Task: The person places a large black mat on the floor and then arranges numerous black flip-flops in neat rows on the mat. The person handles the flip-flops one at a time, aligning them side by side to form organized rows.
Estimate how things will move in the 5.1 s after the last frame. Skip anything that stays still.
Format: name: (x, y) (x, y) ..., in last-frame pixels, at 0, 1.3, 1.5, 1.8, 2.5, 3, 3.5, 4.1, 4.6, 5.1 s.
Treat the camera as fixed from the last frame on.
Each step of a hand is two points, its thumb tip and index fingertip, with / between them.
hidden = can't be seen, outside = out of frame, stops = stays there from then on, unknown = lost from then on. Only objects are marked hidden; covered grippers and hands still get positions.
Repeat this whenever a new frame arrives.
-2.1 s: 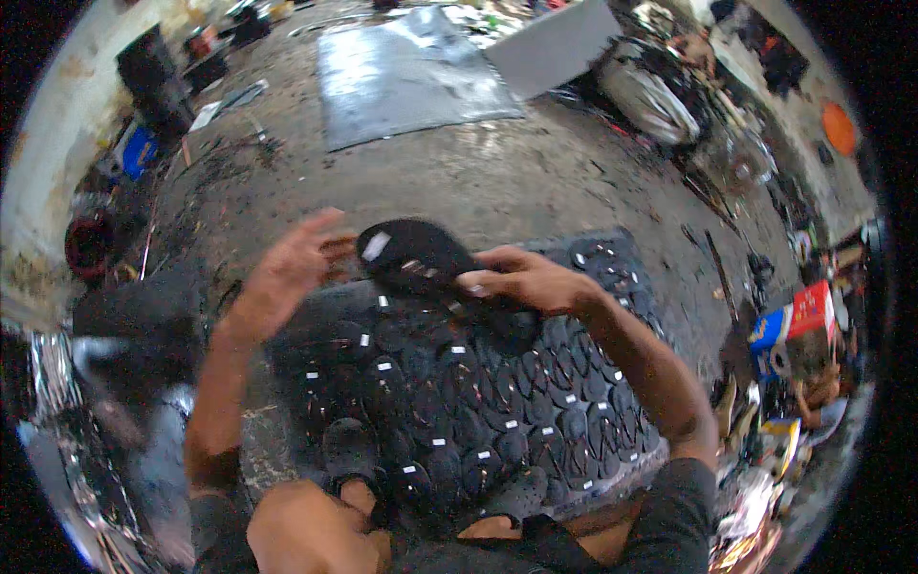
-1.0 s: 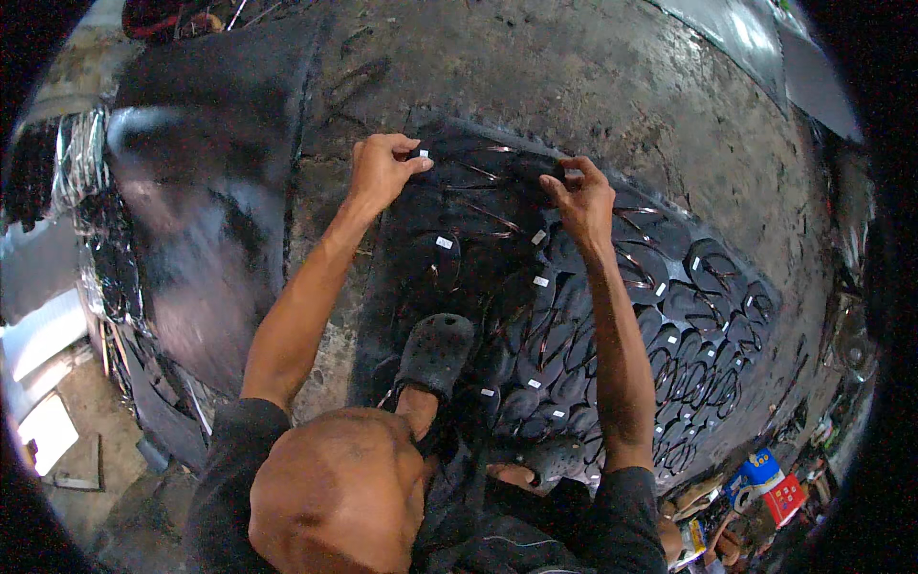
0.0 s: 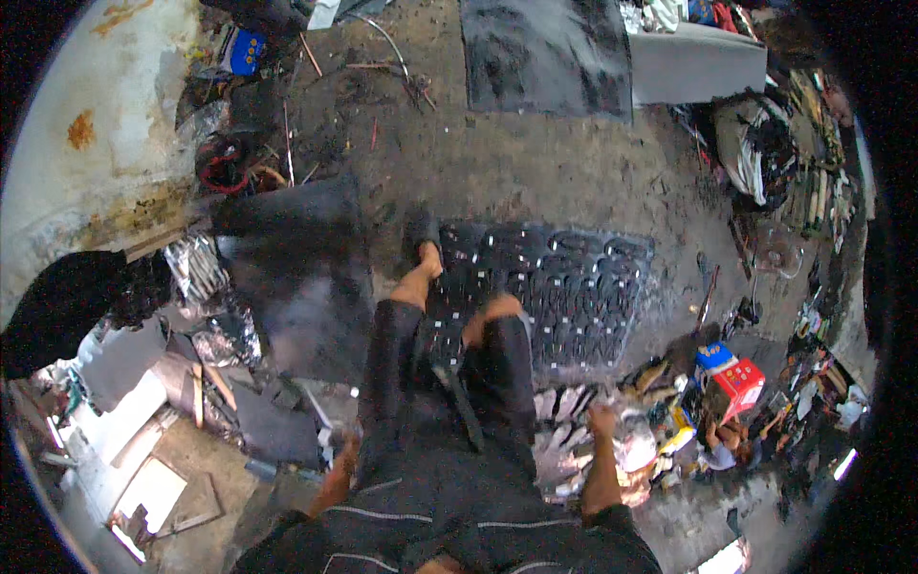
left hand: (362, 425)/(365, 424) (515, 379)/(511, 370) (545, 374)/(539, 365) (594, 398)/(584, 388) (643, 445)/(641, 443) (610, 431)/(604, 426) (579, 435)/(574, 429) (491, 429)/(491, 425) (484, 464)/(483, 458) (506, 473)/(506, 467)
right hand: (586, 406)/(590, 407) (675, 362)/(674, 358) (696, 343)/(697, 338) (724, 324)/(724, 317) (723, 323)/(717, 315) (677, 283)/(673, 272) (547, 280)/(544, 272) (486, 250)/(482, 239) (470, 296)/(474, 288) (510, 363)/(509, 349)

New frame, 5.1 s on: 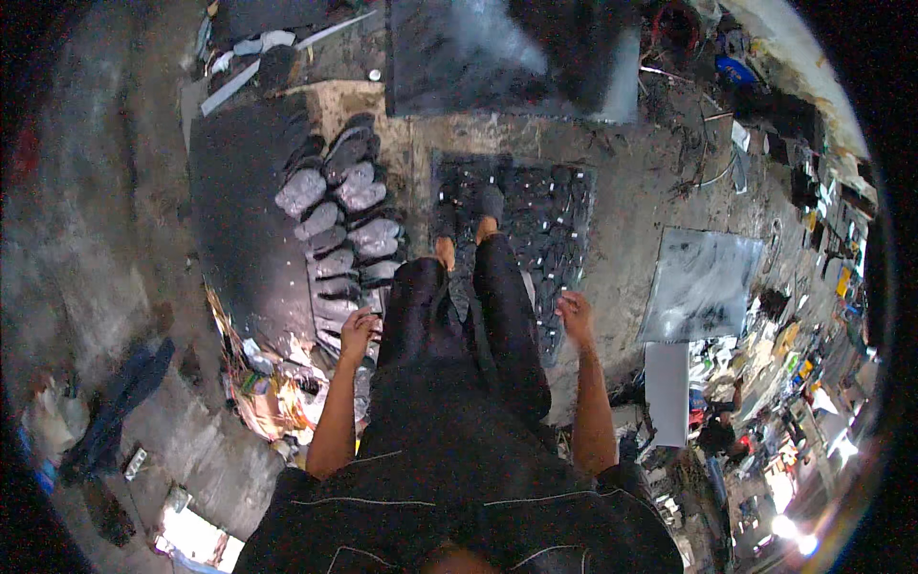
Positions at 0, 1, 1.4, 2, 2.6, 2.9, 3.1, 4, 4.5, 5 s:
long knife: hidden hidden hidden hidden hidden (271, 338) (271, 338) (229, 337) (558, 376) (587, 400)
left hand: (369, 320)/(371, 316) (400, 438)/(399, 432) (420, 459)/(422, 458) (454, 466)/(458, 465) (405, 444)/(408, 444) (372, 392)/(374, 392) (368, 389)/(370, 389) (467, 448)/(470, 444) (424, 460)/(430, 456) (409, 376)/(408, 375)
right hand: (558, 299)/(560, 291) (543, 432)/(543, 425) (533, 420)/(533, 415) (452, 345)/(451, 344) (277, 314)/(277, 309) (250, 313)/(249, 309) (255, 328)/(254, 328) (260, 339)/(248, 333) (546, 385)/(552, 373) (569, 395)/(571, 392)

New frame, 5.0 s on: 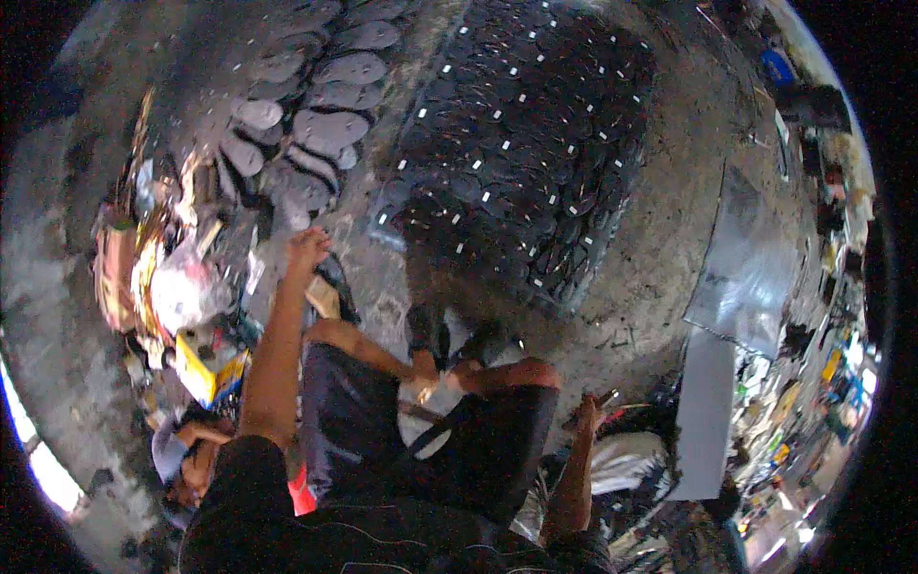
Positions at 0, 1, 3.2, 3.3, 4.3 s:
large black mat with rows of flip-flops: (519, 143) (555, 137) (553, 183) (553, 183) (525, 182)
long knife: (605, 399) (691, 333) (490, 286) (493, 287) (499, 278)
left hand: (314, 238)/(313, 241) (486, 207)/(475, 232) (517, 89)/(517, 84) (523, 112)/(524, 108) (484, 251)/(475, 275)
right hand: (580, 384)/(580, 383) (670, 313)/(664, 316) (482, 310)/(479, 327) (483, 308)/(480, 325) (484, 301)/(488, 306)

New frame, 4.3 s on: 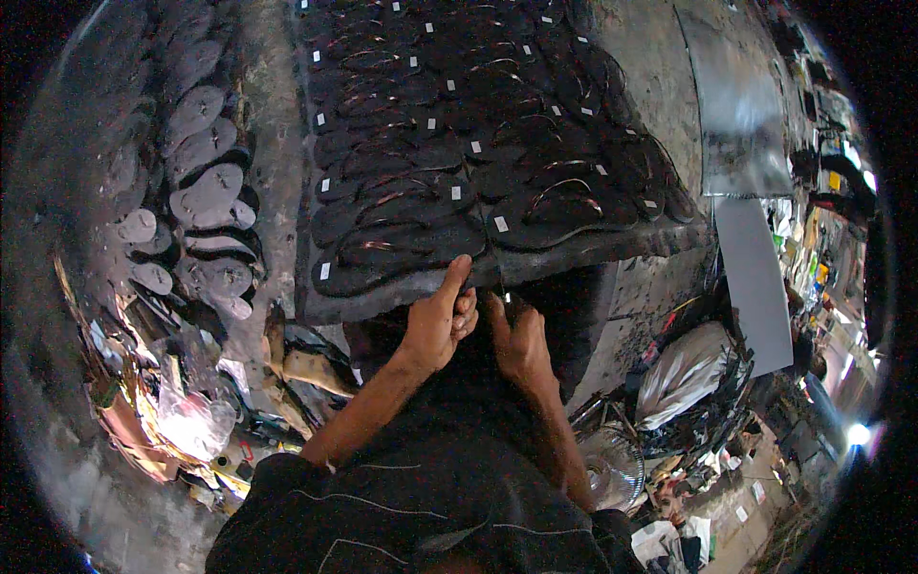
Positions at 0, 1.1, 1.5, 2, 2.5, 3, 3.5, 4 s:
large black mat with rows of flip-flops: (466, 129) (450, 119) (442, 112) (431, 98) (421, 97) (409, 90) (404, 90) (401, 23)
long knife: (495, 265) (459, 134) (435, 92) (420, 41) hidden hidden hidden (412, 16)
left hand: (460, 256)/(464, 295) (453, 254)/(449, 310) (440, 253)/(434, 312) (417, 256)/(408, 330) (395, 378)/(403, 395) (356, 439)/(358, 423) (343, 394)/(343, 383) (334, 355)/(330, 344)
right hand: (491, 308)/(499, 307) (477, 293)/(481, 261) (482, 319)/(486, 280) (458, 296)/(460, 242) (424, 132)/(430, 94) (410, 71)/(418, 47) (412, 70)/(419, 50) (421, 71)/(425, 54)

